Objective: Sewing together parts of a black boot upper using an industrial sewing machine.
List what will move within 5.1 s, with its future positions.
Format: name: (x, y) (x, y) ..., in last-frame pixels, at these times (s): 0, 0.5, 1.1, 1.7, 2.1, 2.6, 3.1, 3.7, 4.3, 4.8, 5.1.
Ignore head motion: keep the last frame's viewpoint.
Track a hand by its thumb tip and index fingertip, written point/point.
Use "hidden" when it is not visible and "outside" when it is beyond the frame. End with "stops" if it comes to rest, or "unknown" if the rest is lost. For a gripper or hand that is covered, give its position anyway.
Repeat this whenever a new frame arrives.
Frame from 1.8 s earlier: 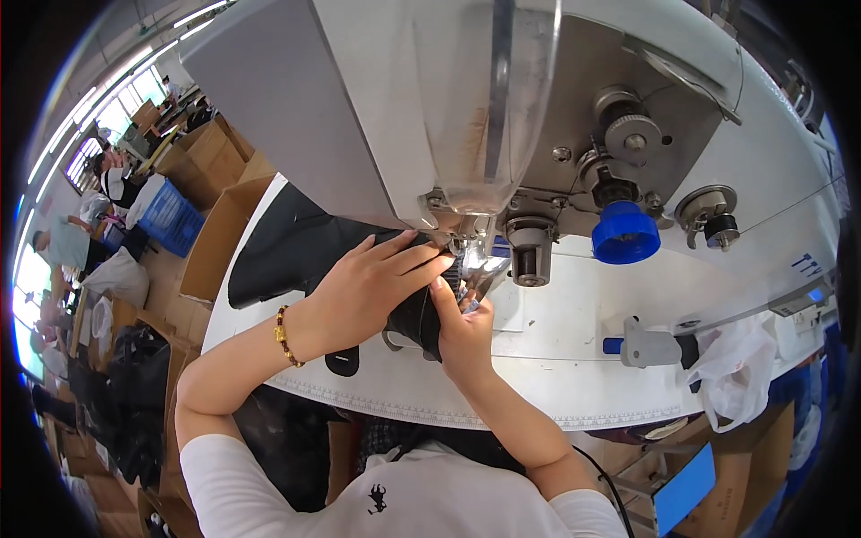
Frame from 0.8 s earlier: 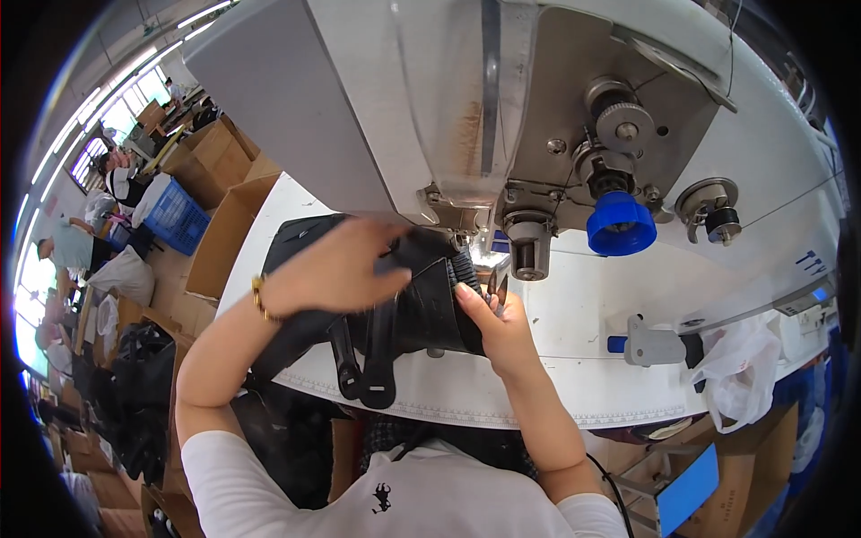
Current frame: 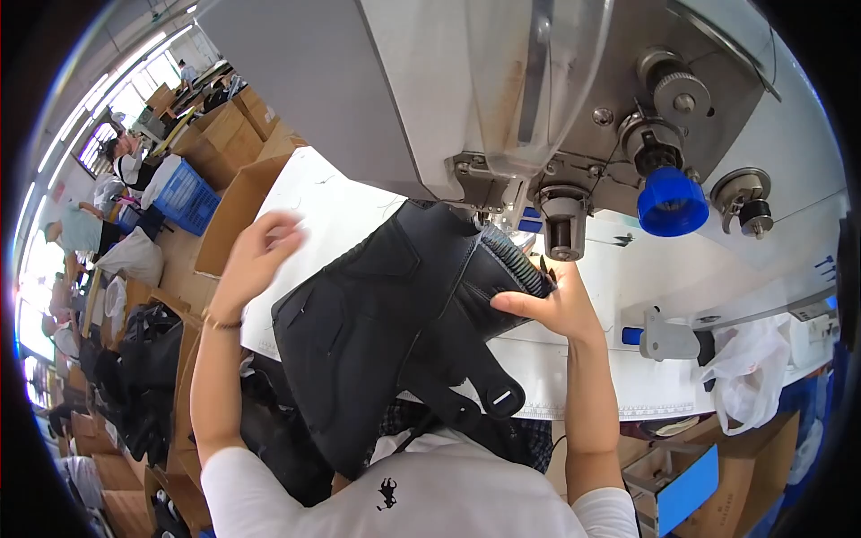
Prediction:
black boot upper: (397, 316) (389, 321) (420, 332) (433, 324) (434, 326) (436, 325) (437, 337) (449, 331) (446, 331) (441, 330) (397, 305)
blue-handled thread snips: (545, 272) (564, 260) (544, 246) (538, 232) (538, 251) hidden hidden hidden hidden hidden (559, 272)
left hand: (302, 245)/(299, 235) (372, 420)/(397, 410) (390, 432)/(406, 418) (442, 427)/(491, 434) (418, 448)/(454, 435) (469, 269)/(472, 215) (469, 268)/(476, 229) (478, 260)/(487, 229) (463, 259)/(472, 239) (474, 231)/(476, 208) (436, 215)/(425, 188)
right hand: (501, 293)/(526, 300) (508, 274)/(521, 262) (510, 284)/(544, 275) (501, 283)/(537, 263) (506, 265)/(551, 277) (521, 266)/(529, 234) (522, 282)/(529, 247) (532, 272)/(536, 245) (538, 271)/(544, 246) (528, 259)/(537, 219) (506, 260)/(519, 273)

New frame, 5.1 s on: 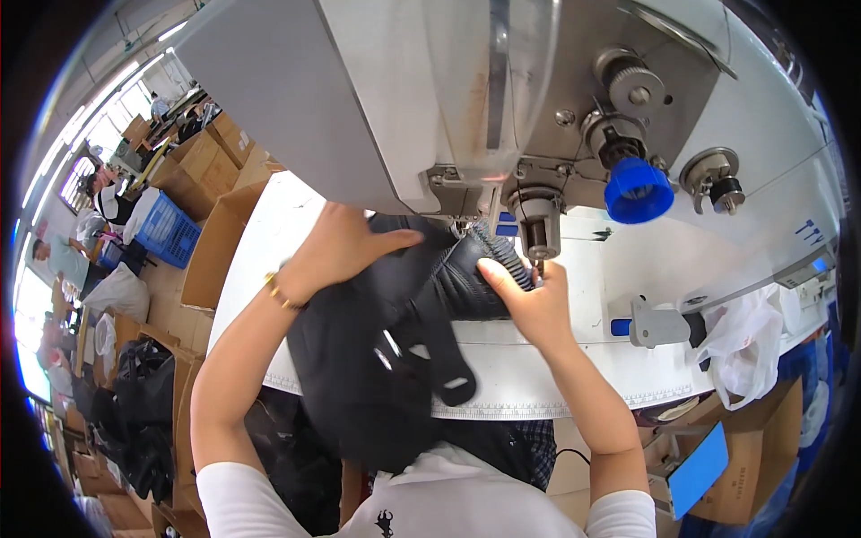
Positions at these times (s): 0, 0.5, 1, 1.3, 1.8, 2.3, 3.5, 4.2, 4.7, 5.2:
black boot upper: (383, 323) (359, 265) (350, 258) (350, 265) (350, 262) (350, 262) (341, 277) (335, 270) (340, 266) (342, 273)
blue-handled thread snips: (540, 273) (623, 312) hidden hidden hidden hidden (507, 307) (504, 314) (506, 305) (500, 329)
left hand: (413, 230)/(400, 203) (427, 319)/(422, 288) (426, 298)/(452, 283) (424, 296)/(445, 286) (424, 294)/(444, 284) (423, 296)/(446, 285) (427, 315)/(452, 288) (421, 316)/(452, 283) (420, 300)/(452, 272) (417, 338)/(442, 306)
right hand: (486, 267)/(501, 279) (591, 290)/(589, 270) (830, 282)/(821, 263) unknown

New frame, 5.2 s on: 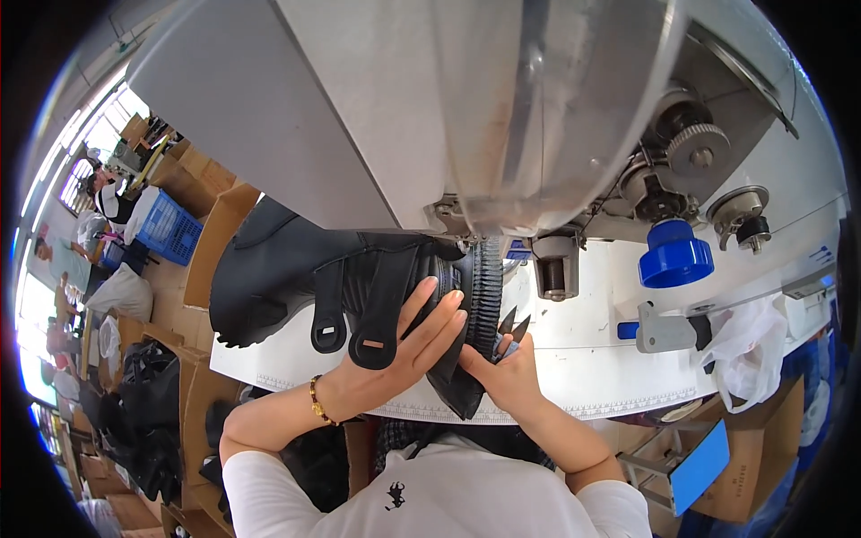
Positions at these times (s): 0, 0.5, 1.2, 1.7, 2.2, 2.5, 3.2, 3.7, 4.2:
black boot upper: (347, 282) (346, 287) (345, 276) (353, 279) (350, 279) (350, 278) (351, 268) (364, 271) (361, 269)
blue-handled thread snips: (509, 339) (512, 344) (508, 325) (509, 334) (504, 342) (507, 343) (508, 312) (524, 332) (512, 330)
left hand: (425, 347)/(450, 316) (433, 350)/(454, 321) (427, 332)/(450, 302) (413, 340)/(453, 311) (410, 337)/(455, 310) (417, 339)/(458, 311) (419, 318)/(455, 286) (419, 334)/(454, 298) (414, 329)/(459, 300)
right hand: (461, 347)/(462, 328) (464, 350)/(467, 333) (457, 335)/(462, 322) (461, 342)/(465, 324) (456, 346)/(463, 328) (458, 346)/(462, 331) (460, 313)/(464, 303) (480, 358)/(474, 326) (471, 336)/(475, 334)

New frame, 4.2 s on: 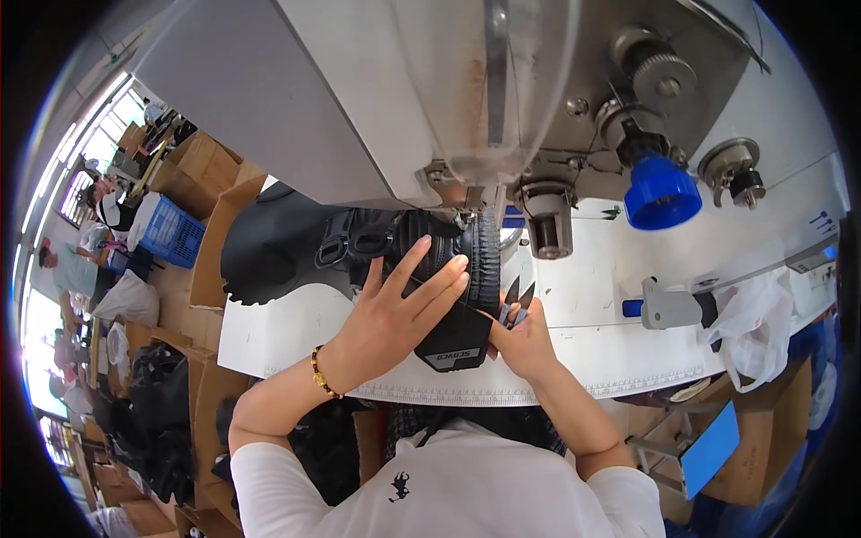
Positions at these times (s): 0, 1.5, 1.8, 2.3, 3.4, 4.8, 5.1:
blue-handled thread snips: (514, 308) (519, 284) (519, 288) (524, 295) (521, 282) (519, 256) (508, 244)
left hand: (415, 310)/(459, 279) (430, 315)/(463, 287) (433, 316)/(465, 285) (439, 318)/(468, 286) (425, 301)/(469, 276) (452, 295)/(474, 263) (447, 290)/(469, 260)
right hand: (473, 315)/(477, 313) (475, 287)/(483, 288) (482, 293)/(485, 295) (490, 298)/(487, 299) (497, 281)/(498, 299) (499, 252)/(492, 267) (509, 253)/(513, 260)

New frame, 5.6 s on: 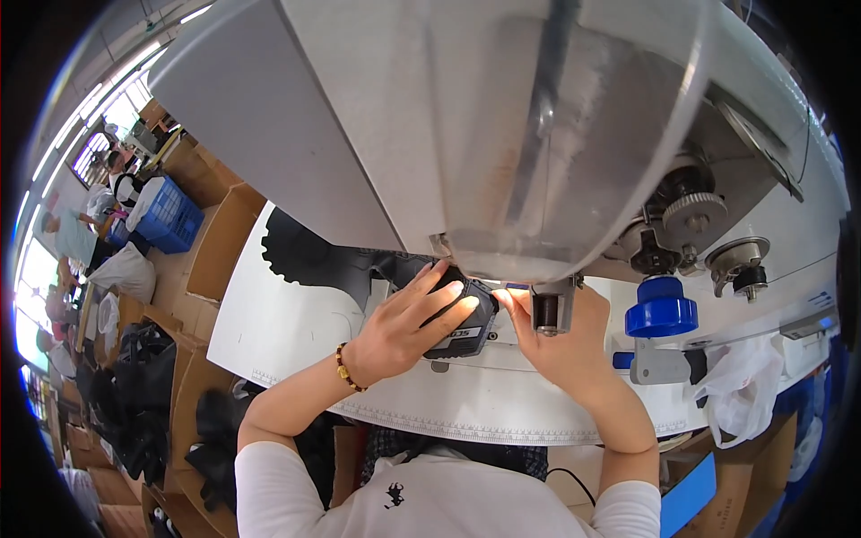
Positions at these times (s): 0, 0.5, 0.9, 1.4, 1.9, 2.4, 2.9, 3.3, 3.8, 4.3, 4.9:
black boot upper: (374, 274) (365, 271) (368, 273) (365, 276) (363, 278) (371, 267) (377, 258) (449, 274) (449, 271) (474, 278) (471, 276)
blue-handled thread snips: (503, 286) (490, 289) (588, 309) (525, 305) (527, 296) (520, 307) (519, 306) (483, 311) (526, 315) (504, 293) hidden
left hand: (440, 322)/(469, 301) (440, 325)/(468, 303) (440, 325)/(471, 306) (455, 323)/(472, 301) (454, 318)/(473, 298) (443, 309)/(469, 290) (444, 300)/(470, 287) (436, 271)/(434, 260) (432, 259)/(434, 235) (445, 287)/(455, 274) (445, 289)/(456, 281)
right hand: (510, 297)/(521, 296) (503, 319)/(507, 295) (541, 303)/(556, 303) (499, 304)/(495, 323) (499, 297)/(499, 312) (494, 293)/(495, 309) (497, 287)/(491, 322) (459, 295)/(446, 318) (500, 309)/(494, 328) (521, 311)/(530, 297) (501, 306)/(506, 284)

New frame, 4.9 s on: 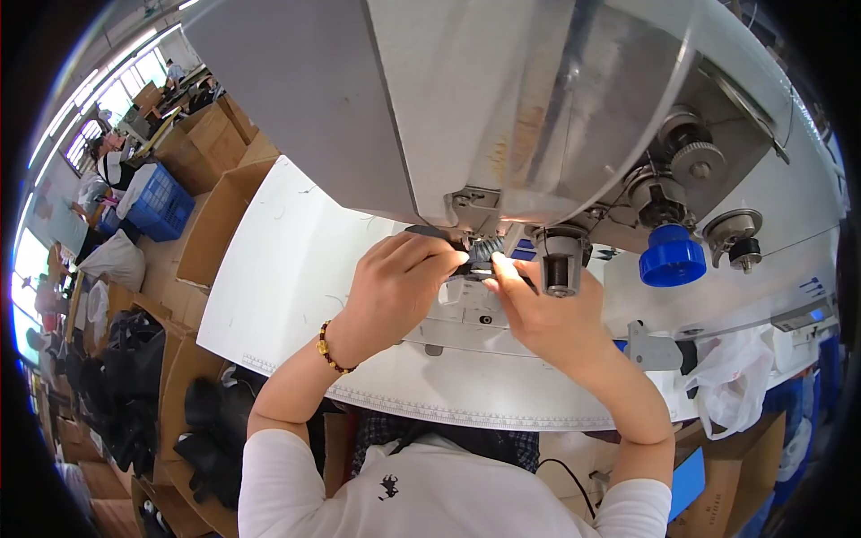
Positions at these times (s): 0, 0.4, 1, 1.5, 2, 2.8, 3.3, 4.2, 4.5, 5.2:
black boot upper: (471, 256) (470, 252) (473, 250) (474, 248) (478, 245) (481, 247) (523, 286) (357, 243) (348, 240) (345, 263)
blue-handled thread snips: hidden hidden hidden hidden hidden hidden hidden (485, 264) (479, 260) (501, 288)
left hand: (444, 268)/(456, 259) (445, 284)/(463, 269) (446, 279)/(458, 271) (452, 275)/(458, 269) (444, 265)/(456, 260) (439, 263)/(455, 260) (442, 258)/(451, 247) (415, 289)/(456, 265) (409, 291)/(454, 271) (442, 302)/(463, 275)
right hand: (500, 287)/(505, 264) (487, 287)/(496, 264) (540, 267)/(551, 242) (537, 250)/(533, 231) (537, 254)/(533, 238) (531, 246)/(535, 222) (535, 259)/(539, 235) (507, 290)/(516, 286) (499, 289)/(502, 276) (478, 291)/(473, 308)

